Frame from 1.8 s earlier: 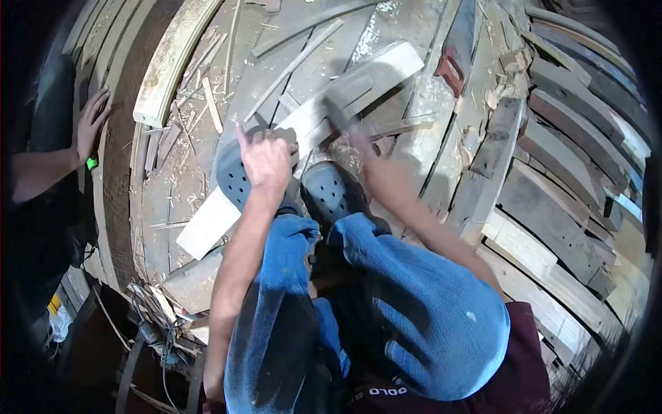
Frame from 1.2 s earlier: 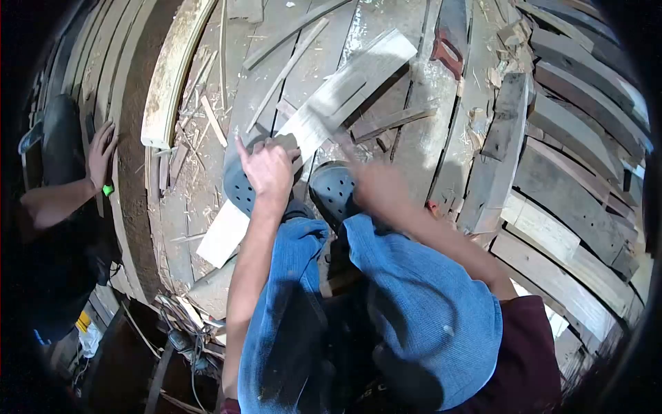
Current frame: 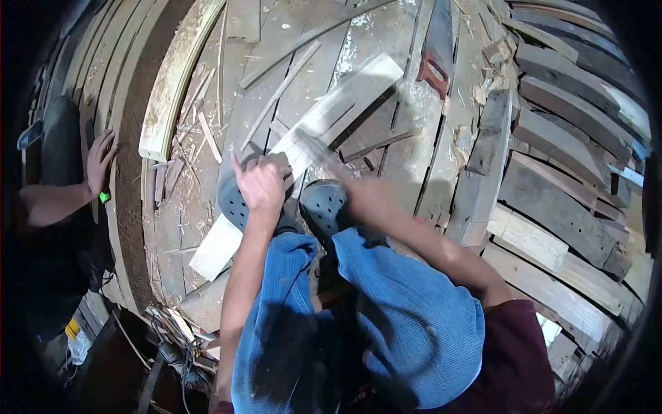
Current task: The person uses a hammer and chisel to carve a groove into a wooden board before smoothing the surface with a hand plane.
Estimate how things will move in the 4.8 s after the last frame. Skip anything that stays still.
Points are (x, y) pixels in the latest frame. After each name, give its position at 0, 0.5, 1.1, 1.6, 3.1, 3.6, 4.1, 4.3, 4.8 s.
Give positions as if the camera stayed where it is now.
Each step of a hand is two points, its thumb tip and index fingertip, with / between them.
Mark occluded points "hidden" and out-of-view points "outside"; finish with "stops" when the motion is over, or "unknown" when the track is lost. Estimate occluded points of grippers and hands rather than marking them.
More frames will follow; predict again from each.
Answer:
dark wooden hand plane: (322, 154) (435, 108) (359, 82) (350, 86) (337, 88) (292, 166) (302, 141) (303, 150) (323, 123)
thin pale wooden stick: (306, 148) (307, 147) (305, 141) (303, 146) (293, 146) stops
right hand: (356, 194)/(334, 158) (428, 138)/(448, 114) (342, 109)/(353, 105) (329, 120)/(356, 100) (330, 116)/(343, 95) (323, 196)/(312, 167) (343, 171)/(325, 144) (347, 188)/(323, 158) (353, 168)/(336, 133)

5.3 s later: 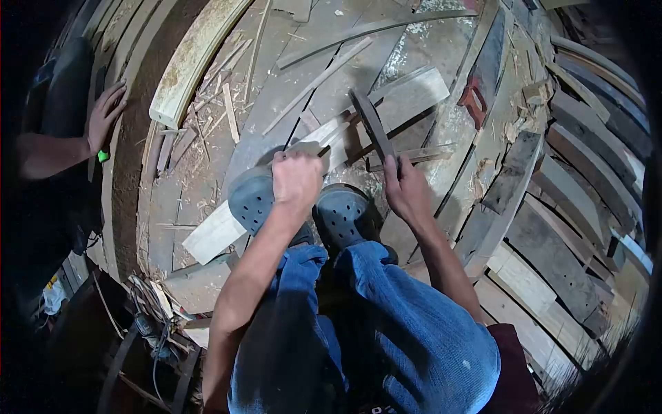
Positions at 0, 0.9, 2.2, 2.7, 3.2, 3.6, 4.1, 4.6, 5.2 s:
dark wooden hand plane: (373, 128) (331, 156) (360, 123) (389, 120) (360, 139) (354, 141) (395, 106) (381, 121) (388, 113)
right hand: (387, 160)/(395, 168) (356, 178)/(373, 179) (367, 155)/(383, 162) (390, 147)/(406, 156) (373, 170)/(391, 172) (364, 176)/(384, 178) (392, 142)/(407, 150) (385, 151)/(401, 155) (391, 146)/(405, 152)

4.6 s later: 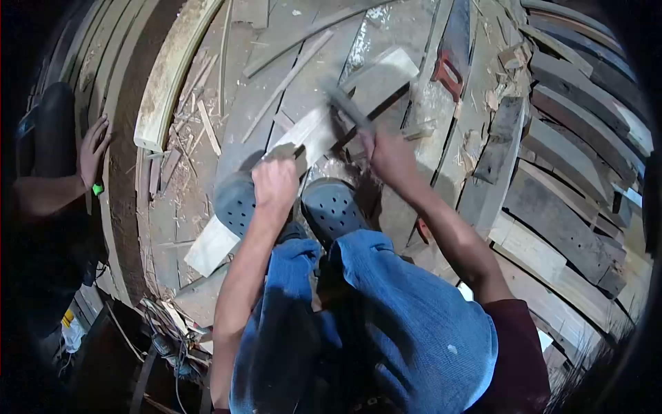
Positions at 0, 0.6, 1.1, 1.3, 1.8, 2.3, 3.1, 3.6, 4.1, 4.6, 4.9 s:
dark wooden hand plane: (350, 110) (356, 100) (338, 130) (328, 139) (348, 115) (357, 107) (309, 150) (309, 154) (345, 123) (364, 102) (364, 102)
right hand: (358, 138)/(377, 139) (364, 132)/(380, 135) (355, 157)/(372, 150) (346, 166)/(363, 161) (356, 151)/(374, 153) (365, 137)/(381, 143) (339, 182)/(355, 175) (331, 189)/(350, 183) (349, 151)/(369, 153) (366, 133)/(385, 135) (358, 153)/(376, 151)

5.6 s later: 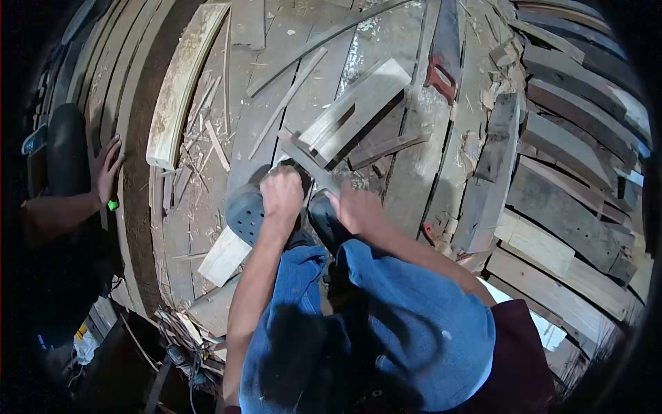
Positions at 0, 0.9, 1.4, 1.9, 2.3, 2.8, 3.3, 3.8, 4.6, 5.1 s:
dark wooden hand plane: (311, 167) (314, 168) (316, 161) (346, 126) (310, 167) (317, 153) (345, 128) (358, 119) (432, 81) (481, 64)
thin pale wooden stick: (310, 146) (312, 147) (312, 148) (312, 150) (311, 146) (311, 149) (312, 151) (312, 150) (341, 112) (303, 109)
left hand: (289, 178)/(290, 176) (290, 174)/(291, 175) (291, 178)/(291, 177) (290, 180)/(291, 180) (290, 173)/(289, 177) (290, 177)/(289, 177) (290, 182)/(290, 182) (288, 179)/(291, 178) (294, 162)/(296, 148) (227, 147)/(233, 124)
right hand: (330, 195)/(348, 191) (336, 185)/(355, 182) (332, 193)/(350, 187) (347, 164)/(364, 163) (332, 189)/(347, 182) (337, 184)/(354, 179) (345, 168)/(363, 165) (363, 145)/(376, 146) (412, 68)/(408, 88) (448, 66)/(441, 81)

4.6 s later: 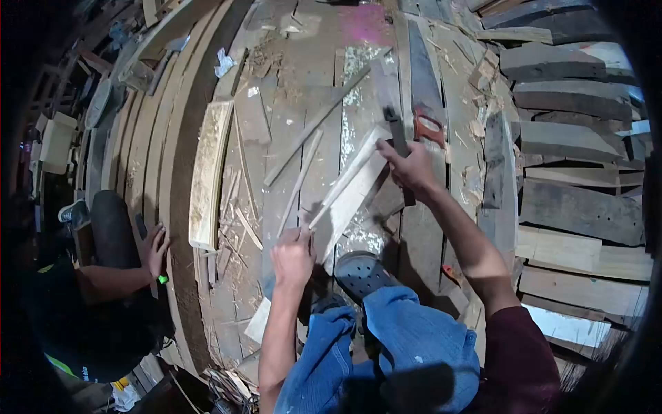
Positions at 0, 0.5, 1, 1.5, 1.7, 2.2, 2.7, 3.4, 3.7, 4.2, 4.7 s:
dark wooden hand plane: (399, 148) (412, 134) (350, 200) (340, 200) (339, 206) (345, 206) (371, 199) (350, 212) (346, 218) (343, 223) (366, 186)
thin pale wooden stick: (333, 196) (291, 213) (238, 203) (267, 153) (269, 157) (290, 151) (311, 165) (356, 204) (350, 206) (345, 203) (350, 206)
left hand: (307, 239)/(307, 229) (250, 241)/(250, 227) (237, 213)/(233, 191) (321, 216)/(318, 200) (304, 203)/(313, 199) (322, 215)/(324, 206) (327, 227)/(327, 208) (326, 240)/(324, 234) (322, 246)/(319, 240) (324, 248)/(323, 247) (325, 248)/(325, 249)
right hand: (378, 144)/(383, 159) (383, 150)/(385, 161) (372, 241)/(376, 242) (337, 251)/(348, 258) (339, 257)/(340, 258) (341, 255)/(340, 256) (375, 220)/(365, 231) (361, 233)/(371, 227) (360, 239)/(369, 242) (358, 241)/(365, 243) (371, 217)/(381, 212)

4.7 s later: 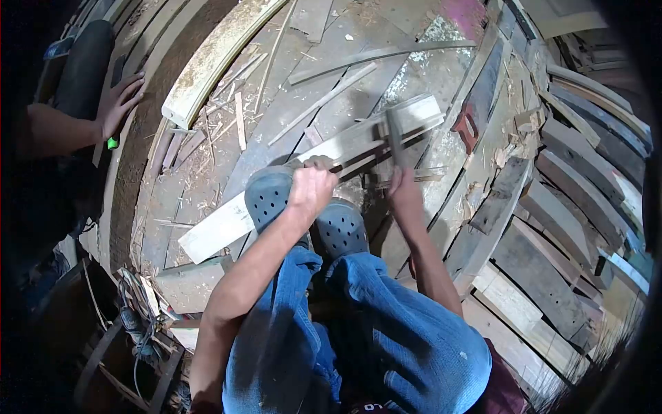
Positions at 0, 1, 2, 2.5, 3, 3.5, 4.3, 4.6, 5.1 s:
dark wooden hand plane: (396, 143) (342, 168) (350, 159) (375, 149) (363, 155) (346, 162) (341, 166) (340, 160) (367, 150)
right hand: (386, 175)/(395, 175) (360, 190)/(373, 194) (361, 189)/(375, 182) (369, 180)/(383, 183) (373, 180)/(383, 180) (366, 182)/(379, 181) (357, 196)/(369, 188) (355, 190)/(369, 184) (367, 176)/(380, 180)

